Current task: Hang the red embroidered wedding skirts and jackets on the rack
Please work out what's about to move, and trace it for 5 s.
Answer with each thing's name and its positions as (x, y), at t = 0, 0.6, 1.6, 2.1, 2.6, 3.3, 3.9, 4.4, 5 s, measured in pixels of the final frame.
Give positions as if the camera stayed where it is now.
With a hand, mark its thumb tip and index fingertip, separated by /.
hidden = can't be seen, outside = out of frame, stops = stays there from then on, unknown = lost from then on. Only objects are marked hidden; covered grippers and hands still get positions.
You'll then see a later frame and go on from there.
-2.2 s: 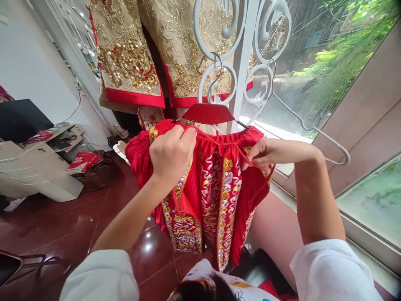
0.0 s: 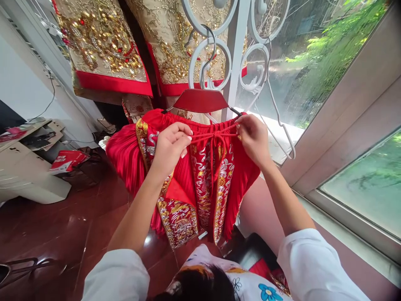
red embroidered pleated skirt: (188, 174) (189, 175) (190, 178) (186, 172) (190, 175) (189, 179) (192, 181) (203, 172) (208, 156)
left hand: (193, 138)/(192, 135) (199, 141)/(191, 140) (208, 122)/(209, 125) (199, 134)/(201, 132) (208, 134)/(209, 128) (219, 143)/(220, 145) (175, 136)/(178, 122) (162, 114)/(162, 116) (267, 217)/(270, 212)
right hand: (238, 125)/(236, 126) (256, 130)/(253, 126) (250, 104)/(234, 108) (244, 114)/(241, 122) (234, 152)/(239, 159) (235, 169)/(243, 180) (245, 125)/(244, 112) (264, 102)/(262, 114) (281, 180)/(290, 158)

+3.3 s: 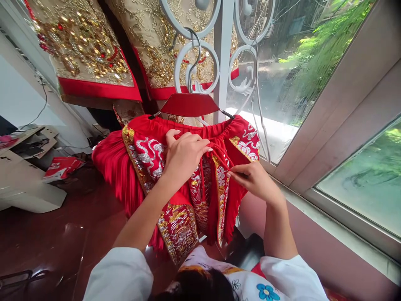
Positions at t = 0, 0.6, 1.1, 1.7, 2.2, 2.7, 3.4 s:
red embroidered pleated skirt: (180, 186) (185, 186) (196, 177) (221, 166) stops
left hand: (210, 147)/(211, 149) (162, 143)/(165, 128) (148, 120)/(150, 121) (260, 223)/(263, 217) outside outside (308, 265)/(295, 262)
right hand: (228, 173)/(236, 184) (236, 128)/(235, 115) (253, 104)/(252, 116) (273, 183)/(282, 161) unknown

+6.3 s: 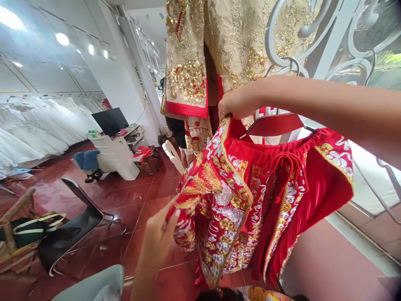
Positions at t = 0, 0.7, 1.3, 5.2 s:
red embroidered jacket: (210, 201) (222, 195) (224, 204) (249, 194)
left hand: (177, 210)/(178, 192) (220, 179)/(201, 151) (230, 169)/(224, 153) unknown

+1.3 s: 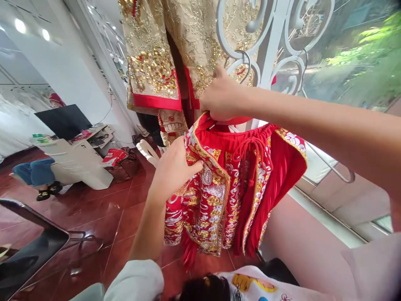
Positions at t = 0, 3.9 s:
red embroidered jacket: (197, 192) (222, 180)
right hand: (204, 112)/(212, 115) (310, 142)/(310, 153)

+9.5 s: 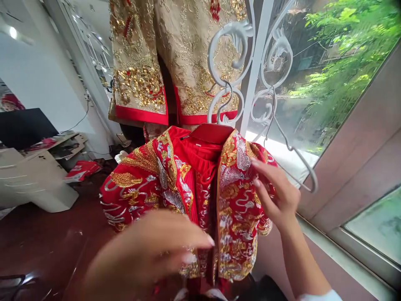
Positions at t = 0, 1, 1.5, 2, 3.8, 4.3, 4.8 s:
red embroidered jacket: (194, 201) (199, 204) (197, 196) (201, 197) (205, 211) (207, 202) (211, 207)
left hand: (192, 238)/(211, 230) (174, 130)/(169, 142) (172, 111)/(165, 126) (174, 125)/(175, 131) (189, 157)/(188, 132) (204, 161)/(192, 144) (219, 157)/(196, 135)
right hand: (252, 182)/(250, 161) (248, 140)/(246, 138) (250, 128)/(250, 129) (257, 125)/(252, 122) (252, 163)/(250, 139) (241, 164)/(248, 137) (229, 159)/(250, 151)

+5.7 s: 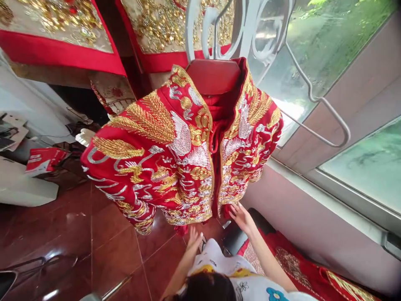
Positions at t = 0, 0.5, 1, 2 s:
left hand: (202, 234)/(199, 228) (210, 225)/(210, 220) unknown
right hand: (239, 207)/(238, 205) (241, 220)/(237, 217) (236, 218)/(232, 212) (225, 220)/(227, 212)

